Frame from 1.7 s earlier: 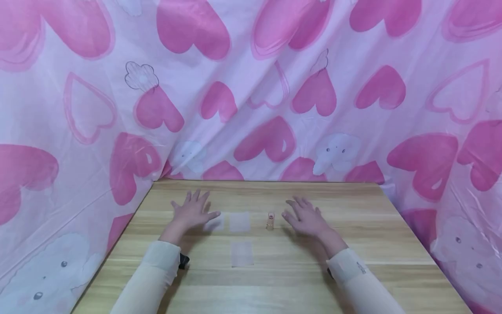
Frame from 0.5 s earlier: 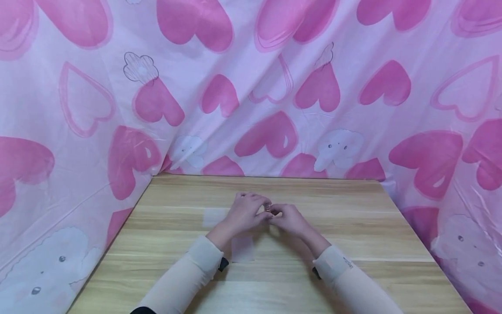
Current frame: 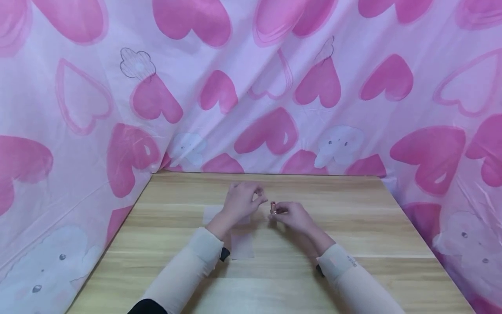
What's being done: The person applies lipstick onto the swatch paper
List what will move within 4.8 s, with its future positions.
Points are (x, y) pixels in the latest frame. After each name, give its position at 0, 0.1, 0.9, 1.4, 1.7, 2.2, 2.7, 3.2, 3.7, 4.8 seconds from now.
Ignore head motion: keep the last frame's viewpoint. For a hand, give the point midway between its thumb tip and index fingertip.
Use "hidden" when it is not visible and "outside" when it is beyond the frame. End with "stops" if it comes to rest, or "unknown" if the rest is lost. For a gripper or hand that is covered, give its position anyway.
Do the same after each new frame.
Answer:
rose-gold lipstick tube: (273, 210) (277, 206) (278, 191) (269, 193) (267, 193) (266, 196) (264, 196) (257, 196) (242, 205) (221, 207)
clear lipstick cap: (263, 195) (262, 198) (269, 210) stops
left hand: (266, 199) (265, 202) (274, 202) (273, 189) (270, 190) (269, 192) (266, 194) (254, 194) (207, 209) unknown
right hand: (271, 217) (274, 212) (275, 195) (268, 198) (268, 199) (267, 201) (265, 201) (259, 202) (244, 210) (223, 207)

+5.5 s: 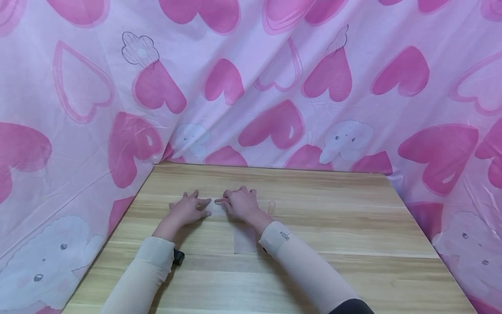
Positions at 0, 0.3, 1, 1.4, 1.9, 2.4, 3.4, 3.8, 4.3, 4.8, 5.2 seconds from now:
rose-gold lipstick tube: (222, 201) (222, 205) (221, 210) (232, 201) (251, 196) (249, 200) (249, 205) (249, 208) stops
left hand: (210, 207) (210, 207) (210, 208) (210, 207) (235, 207) stops
right hand: (223, 201) (222, 204) (221, 210) (233, 200) (252, 196) (250, 200) (250, 204) (250, 207) (250, 210) (251, 209) (253, 212)

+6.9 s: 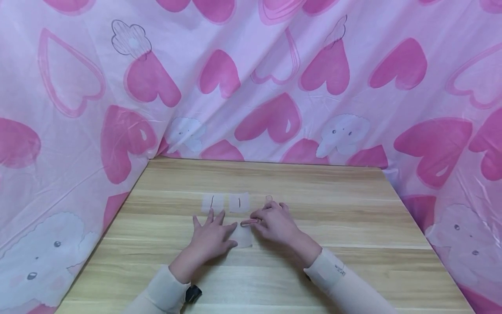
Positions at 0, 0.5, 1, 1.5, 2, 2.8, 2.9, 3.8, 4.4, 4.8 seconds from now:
rose-gold lipstick tube: (249, 222) (249, 226) (248, 232) (247, 235) (247, 236) (252, 210) (253, 207) (251, 196) (253, 199) (254, 201)
right hand: (251, 223) (249, 226) (248, 233) (248, 237) (248, 237) (255, 214) (257, 209) (256, 200) (252, 210) (254, 214)

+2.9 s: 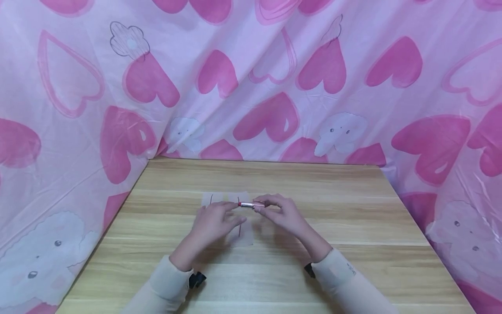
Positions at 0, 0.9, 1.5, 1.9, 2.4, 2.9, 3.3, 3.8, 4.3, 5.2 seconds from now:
rose-gold lipstick tube: (251, 205) (249, 194) (251, 197) (252, 199) (250, 195) (250, 194) (251, 193) (251, 192) (252, 199) (254, 189)
left hand: (244, 213) (250, 192) (254, 193) (254, 196) (255, 195) (255, 192) (255, 191) (255, 189) (256, 198) (257, 186)
right hand: (255, 207) (254, 198) (250, 208) (252, 211) (250, 210) (250, 206) (250, 205) (251, 204) (253, 211) (253, 198)

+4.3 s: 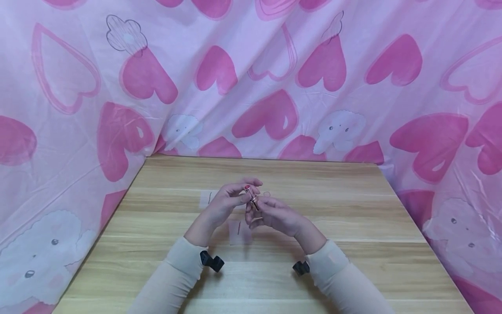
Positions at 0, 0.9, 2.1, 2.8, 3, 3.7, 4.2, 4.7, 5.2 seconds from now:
rose-gold lipstick tube: (253, 197) (255, 187) (279, 184) (275, 186) (273, 188) (269, 190) (268, 190) (269, 191) (271, 195)
clear lipstick cap: (267, 194) hidden (269, 193) (260, 176) (260, 173) (263, 177) (266, 179) (267, 180) (268, 184)
left hand: (256, 196) (257, 184) (272, 196) (265, 174) (259, 165) (267, 175) (270, 177) (271, 179) (274, 184)
right hand: (254, 209) (253, 196) (277, 190) (275, 193) (273, 195) (269, 197) (267, 195) (266, 196) (263, 197)

